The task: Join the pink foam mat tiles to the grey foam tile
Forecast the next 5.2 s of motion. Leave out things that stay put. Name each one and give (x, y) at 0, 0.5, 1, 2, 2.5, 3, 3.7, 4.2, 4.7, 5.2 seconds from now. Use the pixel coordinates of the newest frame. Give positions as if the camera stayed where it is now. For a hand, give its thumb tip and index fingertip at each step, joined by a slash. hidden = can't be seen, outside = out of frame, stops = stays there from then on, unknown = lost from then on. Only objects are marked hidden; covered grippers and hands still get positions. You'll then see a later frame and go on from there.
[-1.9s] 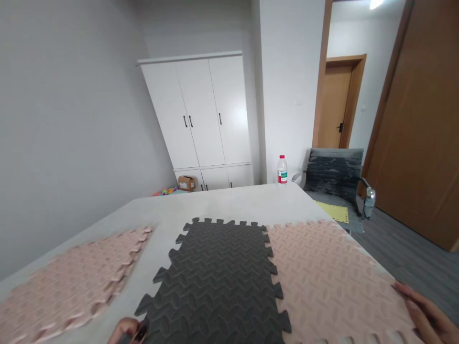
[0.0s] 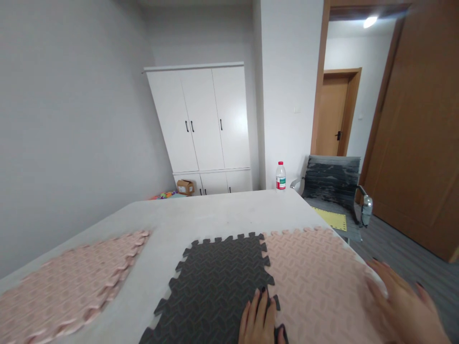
pink foam tile: (70, 279) (70, 279) (70, 279) (70, 279) (53, 291) (143, 221) (286, 205) (286, 212) stops
right hand: (370, 288)/(360, 270) (267, 260)/(261, 248) (264, 273)/(262, 248) (266, 285)/(263, 248) unknown

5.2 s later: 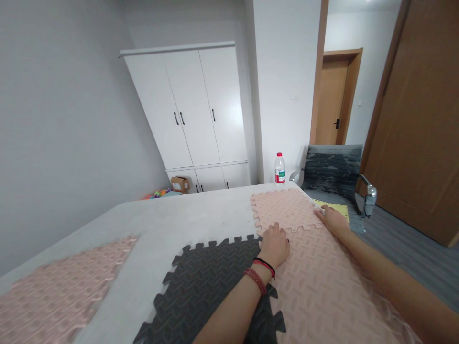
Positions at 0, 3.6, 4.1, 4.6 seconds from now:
pink foam tile: (57, 289) (161, 199) (227, 219) (225, 216)
left hand: (287, 239)/(283, 236) (132, 245)/(132, 247) (186, 239)/(187, 242) (188, 238)/(187, 241)

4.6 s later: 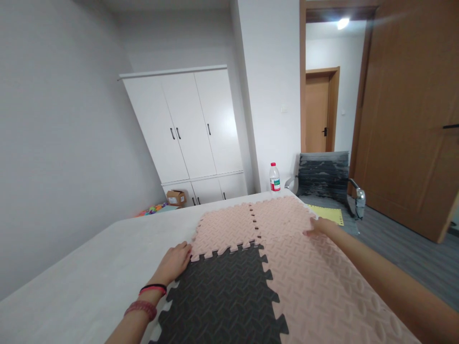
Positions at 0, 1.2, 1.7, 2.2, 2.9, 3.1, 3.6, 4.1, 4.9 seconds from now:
dark grey foam tile: (222, 296) (222, 296) (222, 296) (222, 296) (222, 296) (222, 296) (222, 296) (222, 296) (226, 285)
pink foam tile: (318, 280) (318, 280) (318, 280) (318, 280) (318, 280) (318, 280) (318, 280) (318, 280) (308, 270)
left hand: (191, 252)/(190, 255) (199, 265)/(209, 257) (200, 265)/(210, 259) (226, 258)/(232, 250) (238, 261)/(240, 247) (241, 261)/(244, 249) (244, 263)/(243, 250) (248, 265)/(243, 248) (207, 232)/(201, 229)
right hand: (300, 236)/(310, 223) (301, 234)/(311, 223) (303, 235)/(311, 224) (303, 235)/(311, 223) (254, 242)/(254, 235) (254, 245)/(253, 234) (254, 240)/(254, 232) (255, 225)/(252, 222) (301, 210)/(301, 206)

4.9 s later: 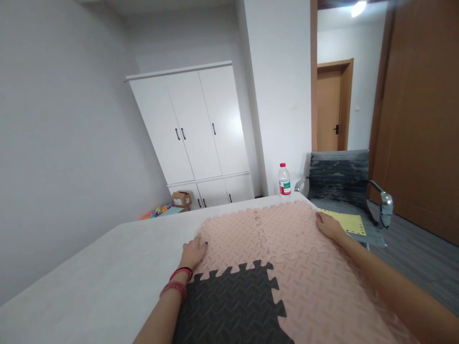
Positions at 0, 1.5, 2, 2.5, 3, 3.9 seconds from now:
dark grey foam tile: (228, 315) (206, 291) stops
pink foam tile: (334, 304) (329, 294) stops
pink foam tile: (231, 238) (222, 242) (222, 242) (222, 242) (222, 242) (222, 234)
left hand: (208, 244)/(202, 239) (256, 216)/(252, 211) (259, 217)/(253, 213) (260, 219)/(253, 213) (260, 219)/(254, 213) (264, 236)/(257, 221)

